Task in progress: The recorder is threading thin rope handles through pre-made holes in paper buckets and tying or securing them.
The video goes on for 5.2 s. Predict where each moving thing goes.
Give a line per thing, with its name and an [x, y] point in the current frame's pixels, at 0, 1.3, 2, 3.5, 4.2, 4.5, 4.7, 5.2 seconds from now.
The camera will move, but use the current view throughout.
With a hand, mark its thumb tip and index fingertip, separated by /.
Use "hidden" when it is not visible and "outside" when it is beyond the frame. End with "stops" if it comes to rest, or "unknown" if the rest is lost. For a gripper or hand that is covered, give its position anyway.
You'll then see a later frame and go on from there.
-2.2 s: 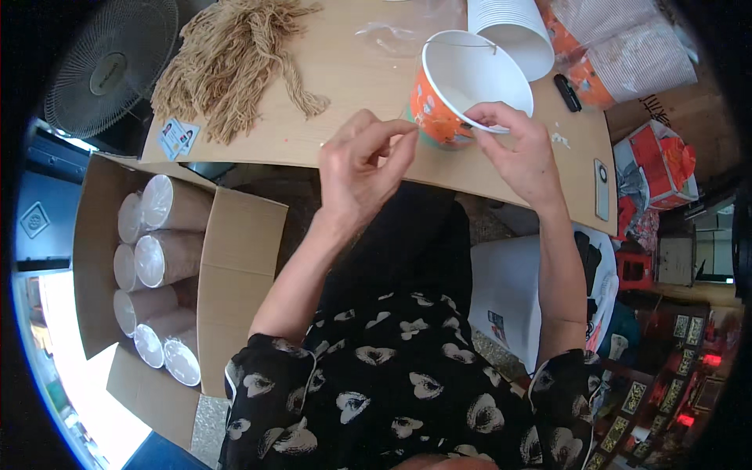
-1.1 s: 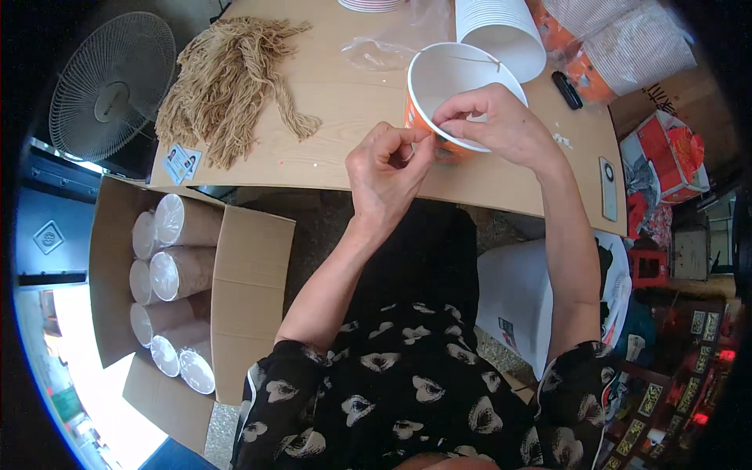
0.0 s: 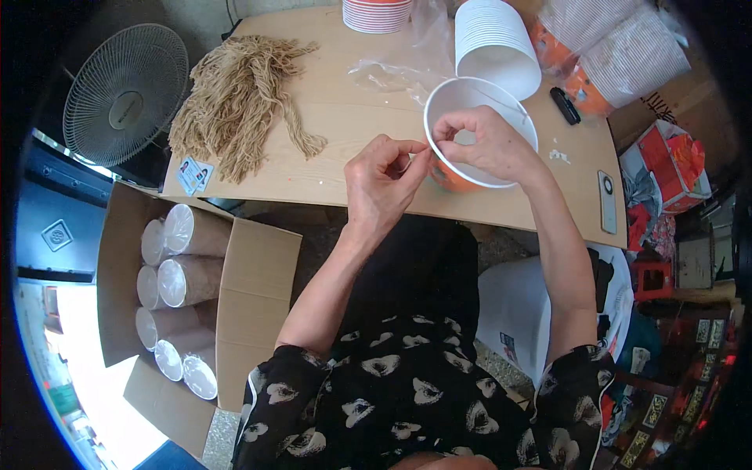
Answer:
orange paper bucket: [477, 134] [477, 129] [474, 135] [485, 145] [480, 147] [481, 148] [478, 155] [459, 146]
thin rope handle: [499, 103] [484, 104] [473, 121] [435, 140] [429, 133] [435, 139] [427, 146] [438, 127]
left hand: [426, 155]/[421, 150] [438, 187]/[439, 176] [421, 151]/[417, 149] [429, 148]/[426, 141] [423, 144]/[425, 136] [425, 147]/[426, 137] [390, 129]/[395, 120] [454, 102]/[465, 95]
right hand: [444, 149]/[440, 146] [440, 165]/[457, 177] [471, 151]/[466, 138] [448, 144]/[448, 138] [465, 138]/[457, 130] [457, 148]/[454, 147] [457, 173]/[457, 165] [448, 185]/[444, 174]

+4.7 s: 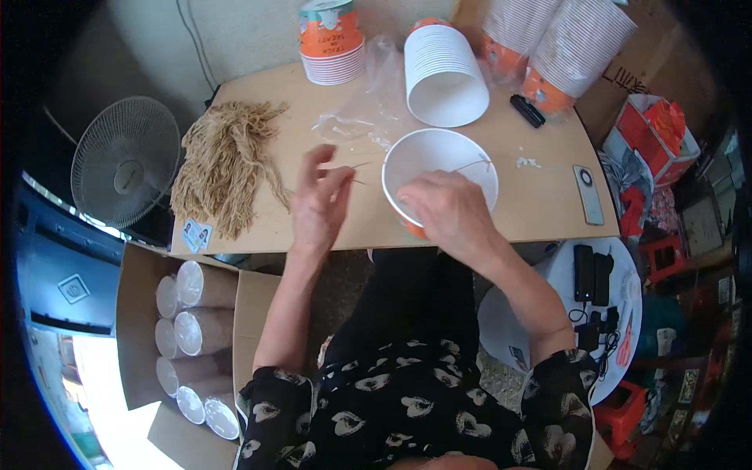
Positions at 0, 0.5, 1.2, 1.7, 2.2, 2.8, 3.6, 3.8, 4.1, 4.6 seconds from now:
orange paper bucket: [438, 182] [419, 177] [414, 168] [414, 168] [414, 168] [414, 168] [425, 181] [426, 181] [422, 186] [422, 186]
thin rope handle: [382, 186] [385, 167] [418, 156] [418, 162] [418, 163] [414, 163] [411, 159] [415, 154] [405, 172] [407, 168]
left hand: [350, 176]/[352, 167] [394, 142]/[404, 133] [403, 160]/[410, 158] [400, 176]/[404, 172] [395, 173]/[402, 174] [399, 177]/[403, 174] [399, 166]/[400, 157] [398, 170]/[402, 168] stops
right hand: [413, 204]/[412, 196] [407, 216]/[399, 207] [426, 153]/[421, 157] [428, 159]/[424, 158] [433, 154]/[426, 156] [421, 150]/[416, 148] [416, 150]/[411, 154] [427, 140]/[417, 138] [422, 173]/[425, 160] [412, 180]/[419, 175]

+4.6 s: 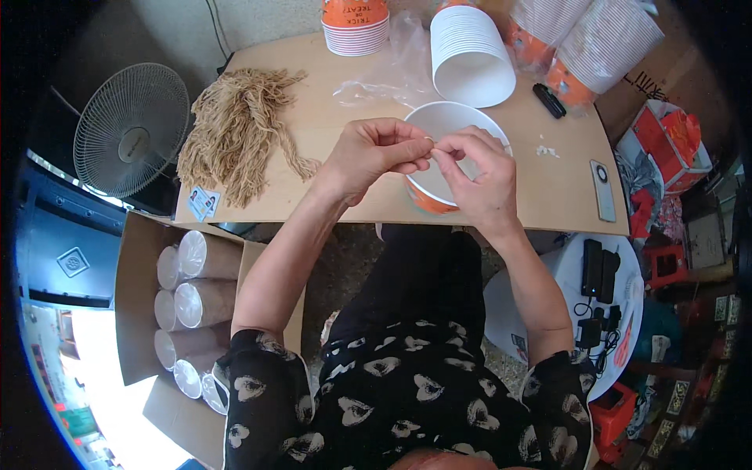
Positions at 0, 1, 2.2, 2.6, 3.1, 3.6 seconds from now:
thin rope handle: [432, 143] [433, 148] [442, 157] [437, 159] [441, 159] [443, 164]
left hand: [423, 144]/[426, 141] [427, 155]/[427, 148] [423, 149]/[427, 146] [425, 153]/[425, 147] [428, 163]/[425, 157] [430, 167]/[428, 161]
right hand: [437, 156]/[445, 151] [439, 153]/[434, 151] [445, 137]/[437, 135] [438, 153]/[433, 145] [450, 151]/[446, 153] [444, 163]/[442, 160]

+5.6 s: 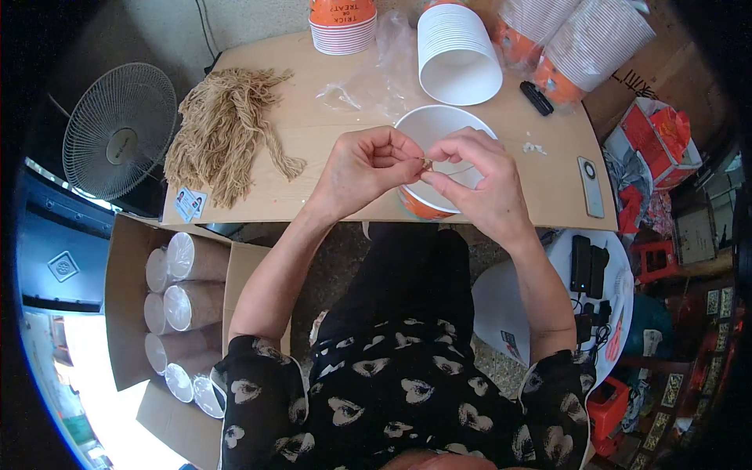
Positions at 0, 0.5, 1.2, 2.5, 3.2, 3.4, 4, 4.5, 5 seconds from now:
orange paper bucket: [443, 162] [443, 162] [443, 162] [466, 138] outside outside outside stops
thin rope handle: [432, 167] [433, 163] [440, 151] [526, 116] hidden hidden hidden hidden hidden
left hand: [418, 167]/[417, 157] [418, 163]/[419, 155] [417, 161]/[421, 148] [407, 153]/[419, 141] outside [291, 10]/[294, 11] outside [427, 82]/[413, 74] [423, 80]/[418, 78]
right hand: [436, 173]/[438, 157] [438, 157]/[437, 154] [451, 144]/[445, 138] [551, 113]/[539, 110] [526, 125]/[515, 124] [514, 157]/[507, 155] [496, 178]/[491, 178] [494, 111]/[497, 109] [492, 92]/[498, 100]

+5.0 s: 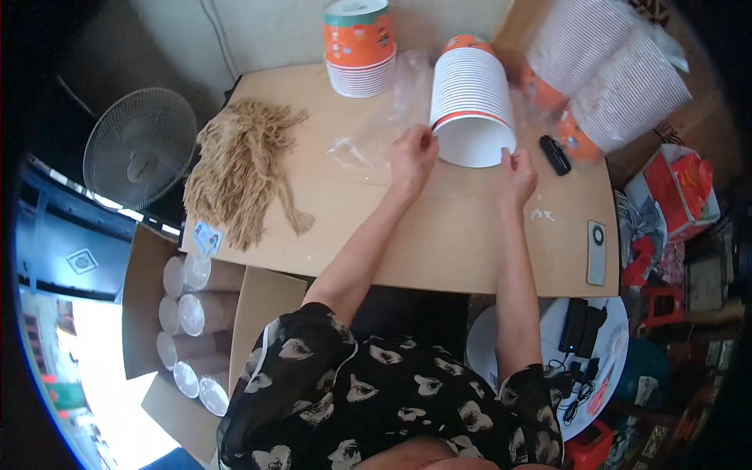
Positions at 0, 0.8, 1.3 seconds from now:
orange paper bucket: [472, 137] [462, 151] [425, 172]
left hand: [432, 138]/[427, 137] [422, 140]/[421, 121] [372, 175]/[374, 151]
right hand: [504, 150]/[509, 159] [505, 162]/[511, 148] [511, 184]/[503, 162]

